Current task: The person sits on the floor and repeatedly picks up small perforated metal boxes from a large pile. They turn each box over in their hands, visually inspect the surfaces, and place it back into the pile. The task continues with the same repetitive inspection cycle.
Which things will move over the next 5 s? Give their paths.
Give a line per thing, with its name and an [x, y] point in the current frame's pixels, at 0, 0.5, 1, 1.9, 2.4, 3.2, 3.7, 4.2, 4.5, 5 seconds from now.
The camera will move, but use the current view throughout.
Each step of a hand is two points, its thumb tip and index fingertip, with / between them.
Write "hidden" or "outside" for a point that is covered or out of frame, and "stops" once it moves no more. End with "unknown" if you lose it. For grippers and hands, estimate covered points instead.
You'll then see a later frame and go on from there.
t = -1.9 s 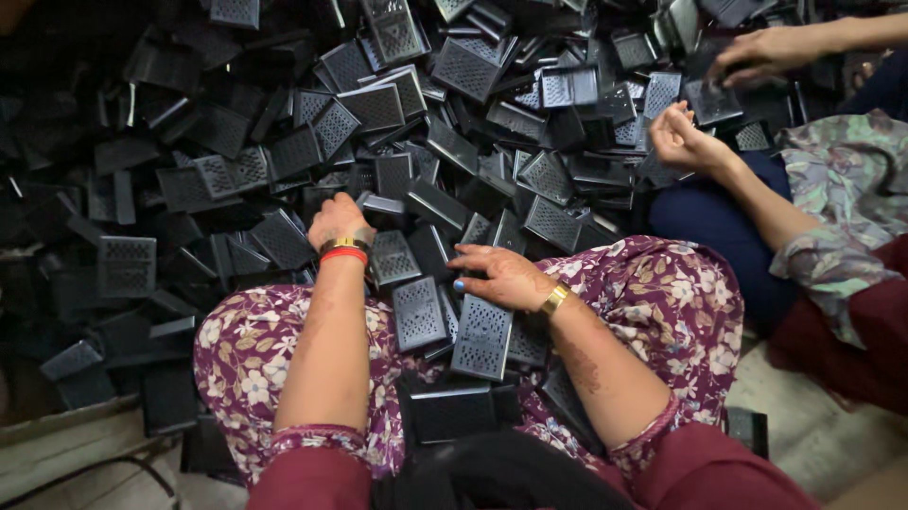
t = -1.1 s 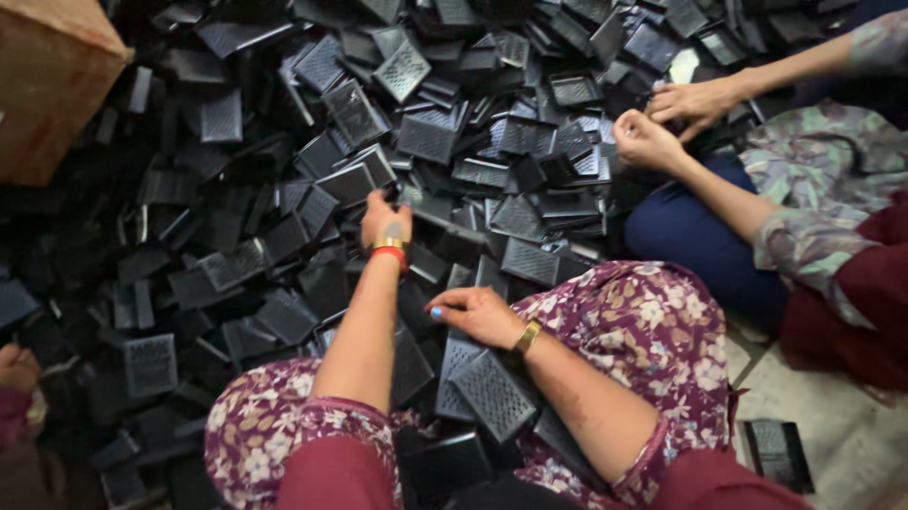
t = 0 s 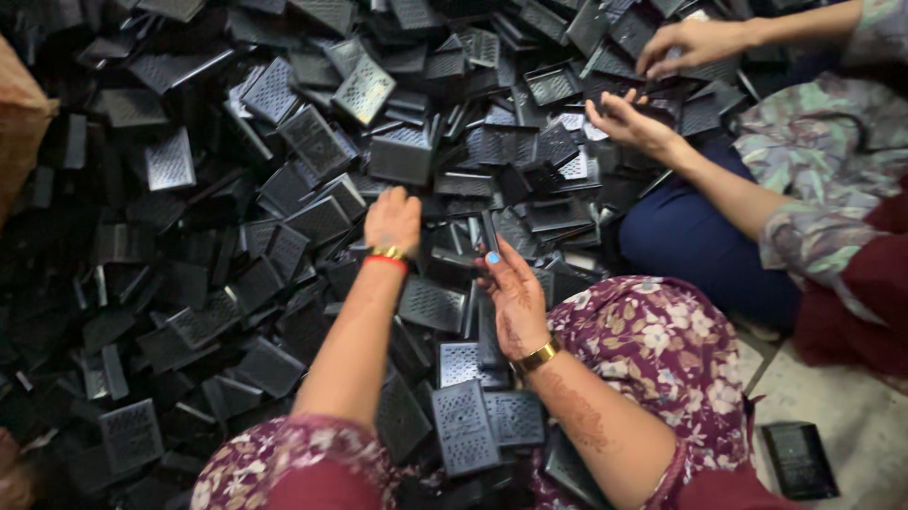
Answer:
dark perforated metal box: [490, 244] [402, 305] [409, 313] [412, 308] [414, 323] [512, 349] [499, 469] stops
left hand: [413, 210]/[414, 205] [405, 314]/[386, 267] [419, 328]/[401, 278] [418, 338]/[405, 276] [411, 331]/[403, 291] [403, 304]/[398, 285] [345, 296]/[351, 287] [355, 288]/[351, 273] [350, 324]/[355, 288] [223, 255]/[221, 246]
right hand: [495, 262]/[495, 238] [431, 317]/[418, 291] [440, 334]/[418, 305] [448, 330]/[429, 308] [442, 353]/[426, 301] [509, 286]/[505, 308] [448, 367]/[422, 342] [458, 296]/[447, 299] [458, 296]/[445, 300] [464, 309]/[455, 309]

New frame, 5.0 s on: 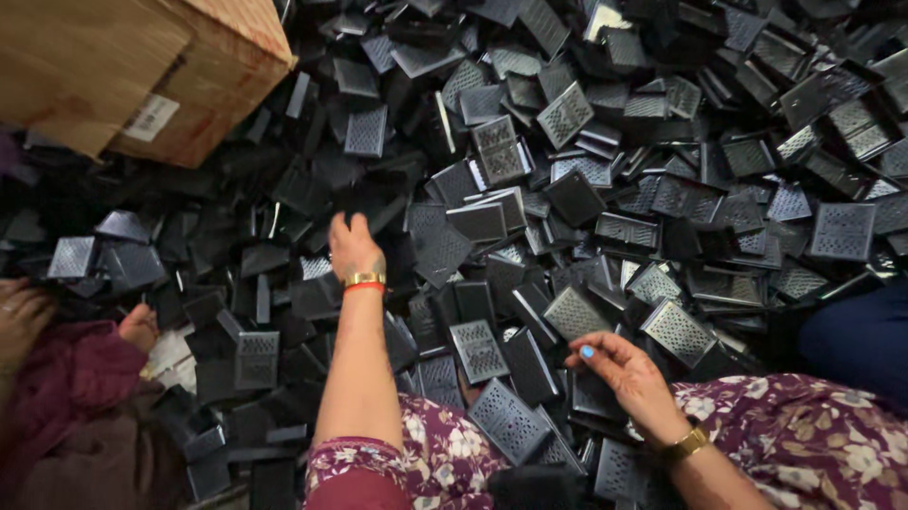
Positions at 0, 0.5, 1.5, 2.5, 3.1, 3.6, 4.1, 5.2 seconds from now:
dark perforated metal box: hidden [399, 250] [499, 315] [548, 326] [557, 333] [565, 345] [574, 349] hidden
left hand: [362, 226]/[363, 217] [383, 252]/[379, 242] [467, 302]/[471, 278] [515, 324]/[503, 279] [556, 360]/[532, 295] [558, 378]/[548, 299] [555, 348]/[547, 312] [370, 502]/[341, 482]
right hand: [586, 354]/[573, 350] [566, 347]/[557, 340] [561, 369]/[566, 326] [615, 345]/[584, 304] [596, 374]/[575, 338] [605, 387]/[583, 353] [588, 371]/[597, 330] [631, 336]/[611, 339]

